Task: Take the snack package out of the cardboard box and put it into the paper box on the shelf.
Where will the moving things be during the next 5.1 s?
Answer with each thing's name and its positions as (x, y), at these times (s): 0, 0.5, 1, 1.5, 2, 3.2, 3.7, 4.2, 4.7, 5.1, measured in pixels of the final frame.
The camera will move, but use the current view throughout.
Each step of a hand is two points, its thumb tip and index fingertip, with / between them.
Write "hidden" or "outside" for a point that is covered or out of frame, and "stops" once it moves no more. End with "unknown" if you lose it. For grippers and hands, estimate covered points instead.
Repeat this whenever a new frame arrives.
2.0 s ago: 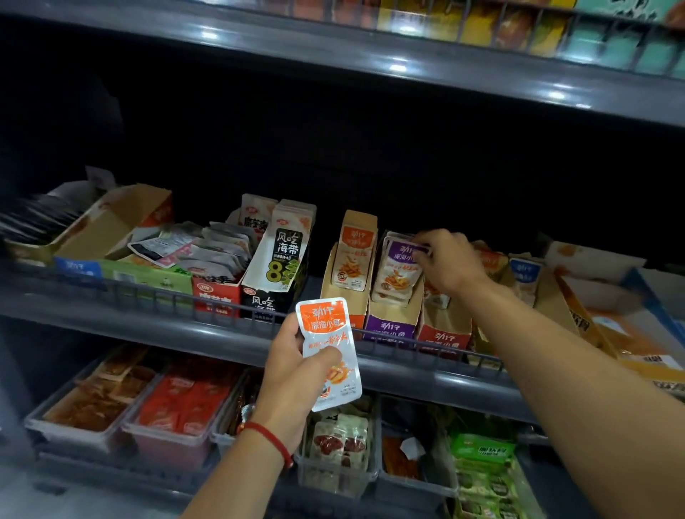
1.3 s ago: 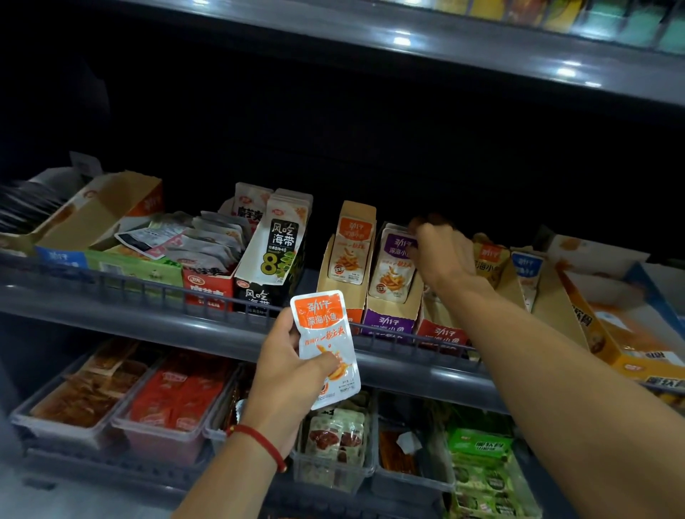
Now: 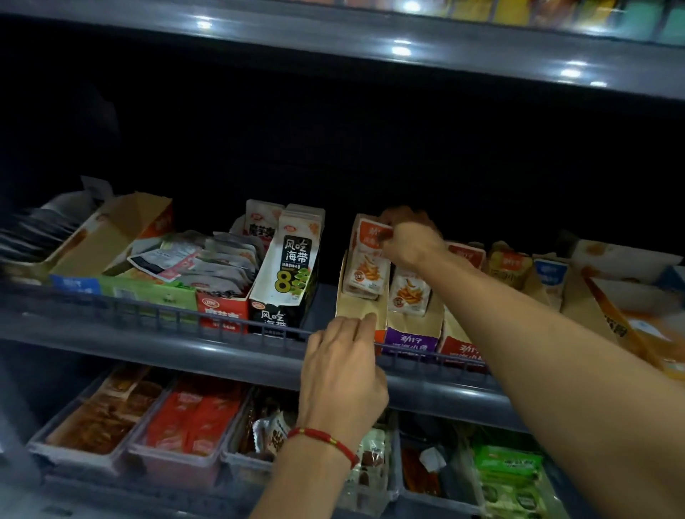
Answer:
red and white snack packets: hidden hidden hidden hidden outside outside outside outside (480, 516) (476, 412)
left hand: (377, 352)/(375, 300) (375, 354)/(378, 304) (369, 355)/(379, 308) outside outside outside outside outside outside/(505, 511) (490, 482)/(493, 402)
right hand: (382, 242)/(379, 222) (380, 248)/(375, 231) (389, 246)/(383, 226) outside outside outside outside outside outside/(520, 498) (511, 403)/(503, 381)

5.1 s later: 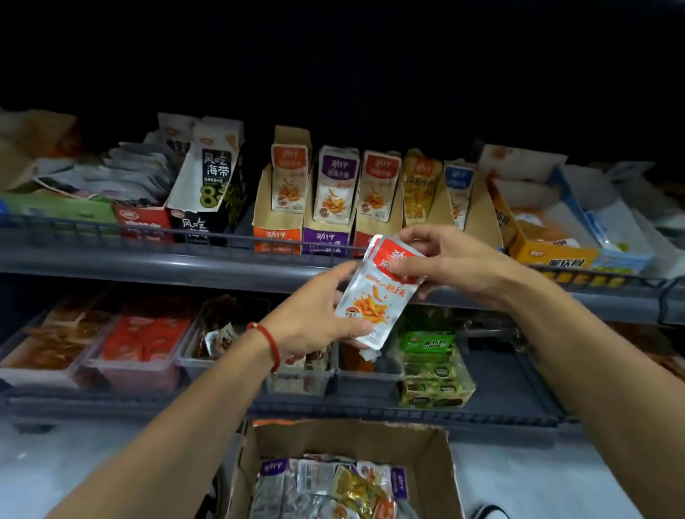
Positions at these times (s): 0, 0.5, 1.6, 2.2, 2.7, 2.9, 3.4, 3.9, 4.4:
red and white snack packets: (380, 291) (401, 167) (382, 196) (381, 193) stops
left hand: (373, 328)/(380, 271) (347, 269)/(337, 236) (332, 275)/(330, 242) (334, 280)/(335, 251) (335, 452)/(341, 433) outside outside/(321, 502) outside/(330, 478) (328, 503)/(326, 463)
right hand: (388, 267)/(389, 255) (404, 145)/(409, 129) (390, 174)/(382, 147) (391, 166)/(388, 147) (384, 470)/(383, 460) outside outside/(373, 484) outside/(375, 486) outside/(365, 513)

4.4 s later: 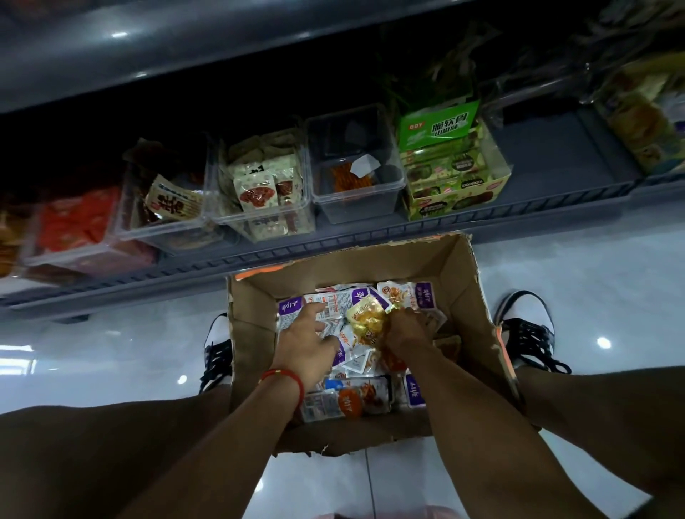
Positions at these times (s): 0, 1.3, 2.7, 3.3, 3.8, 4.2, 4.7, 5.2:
gold snack packet: (368, 319) (64, 61) outside outside outside outside outside outside
orange and white snack packet: hidden (183, 87) outside outside stops
left hand: (331, 335)/(324, 299) (108, 119)/(75, 57) outside outside outside outside outside outside
right hand: (389, 334)/(390, 324) outside outside outside unknown

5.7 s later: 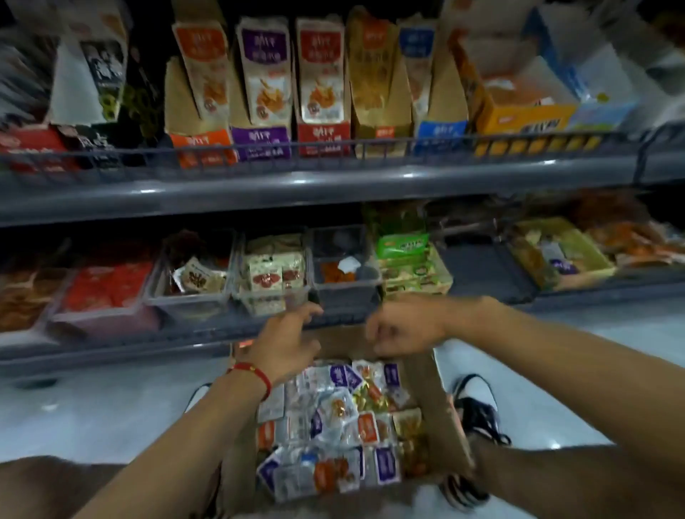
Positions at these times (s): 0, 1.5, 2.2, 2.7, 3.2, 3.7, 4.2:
gold snack packet: hidden (370, 411) (349, 357) (315, 268) (327, 236) (369, 126) (373, 43)
red and white snack packet: hidden (360, 449) (349, 393) (298, 251) (325, 220) (321, 209) (316, 188)
orange and white snack packet: hidden (339, 377) (300, 343) (255, 222) (268, 197) (259, 174) (253, 153)
left hand: (314, 339)/(321, 311) (350, 388)/(354, 387) (346, 392)/(342, 352) (313, 266)/(307, 242) (328, 234)/(321, 211) (304, 203)/(304, 190) (303, 182)/(298, 169)
right hand: (375, 343)/(373, 338) (371, 390)/(371, 387) (360, 332)/(362, 333) (342, 264)/(359, 300) (359, 241)/(377, 249) (401, 93)/(398, 83) (380, 15)/outside

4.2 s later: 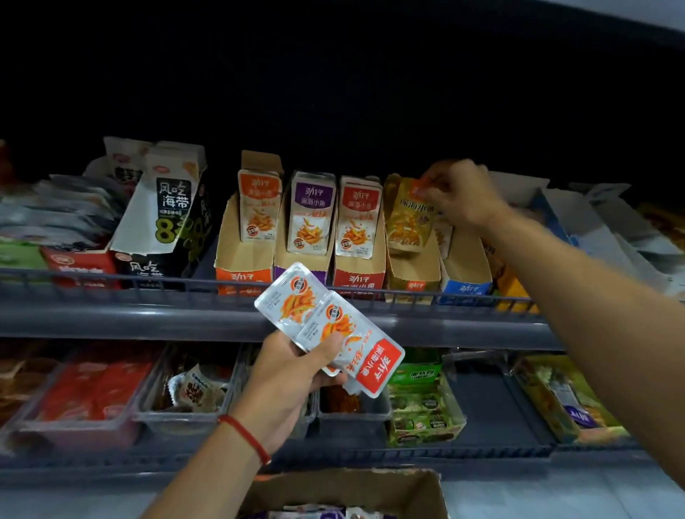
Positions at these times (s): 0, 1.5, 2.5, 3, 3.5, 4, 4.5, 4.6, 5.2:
red and white snack packet: (352, 344) (328, 318) (365, 199) (360, 223) (359, 221) stops
orange and white snack packet: (296, 303) (253, 306) (281, 300) (275, 300) (278, 301) (277, 298) (252, 210) (259, 181) (258, 210)
left hand: (341, 338)/(336, 321) (314, 325)/(306, 300) (289, 340)/(278, 297) (283, 338)/(270, 295) (285, 339)/(273, 296) (272, 324)/(263, 304) (210, 296)/(187, 266) (201, 300)/(181, 272) (181, 303)/(174, 287)
right hand: (419, 194)/(417, 181) (362, 324)/(368, 319) (382, 175)/(376, 163) (364, 207)/(370, 189) (367, 206)/(369, 186) (287, 244)/(269, 218) (259, 178)/(262, 169) (272, 153)/(277, 145) (262, 187)/(260, 177)

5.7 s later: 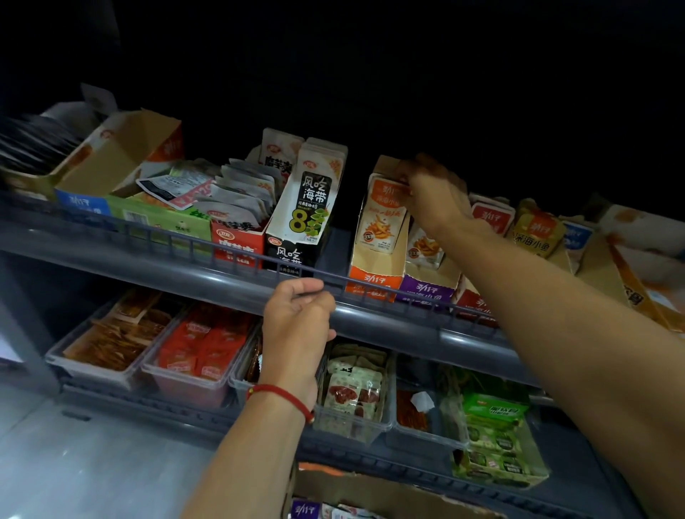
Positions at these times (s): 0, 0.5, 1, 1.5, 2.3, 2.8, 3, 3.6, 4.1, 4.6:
purple and white snack packets: hidden outside outside outside outside outside outside outside outside (475, 371)
left hand: (330, 296)/(324, 280) (384, 389)/(391, 382) outside outside outside outside outside outside outside (457, 410)/(454, 369)
right hand: (402, 196)/(401, 169) (431, 430)/(423, 434) outside outside outside outside outside outside outside/(510, 496) (505, 361)/(497, 341)

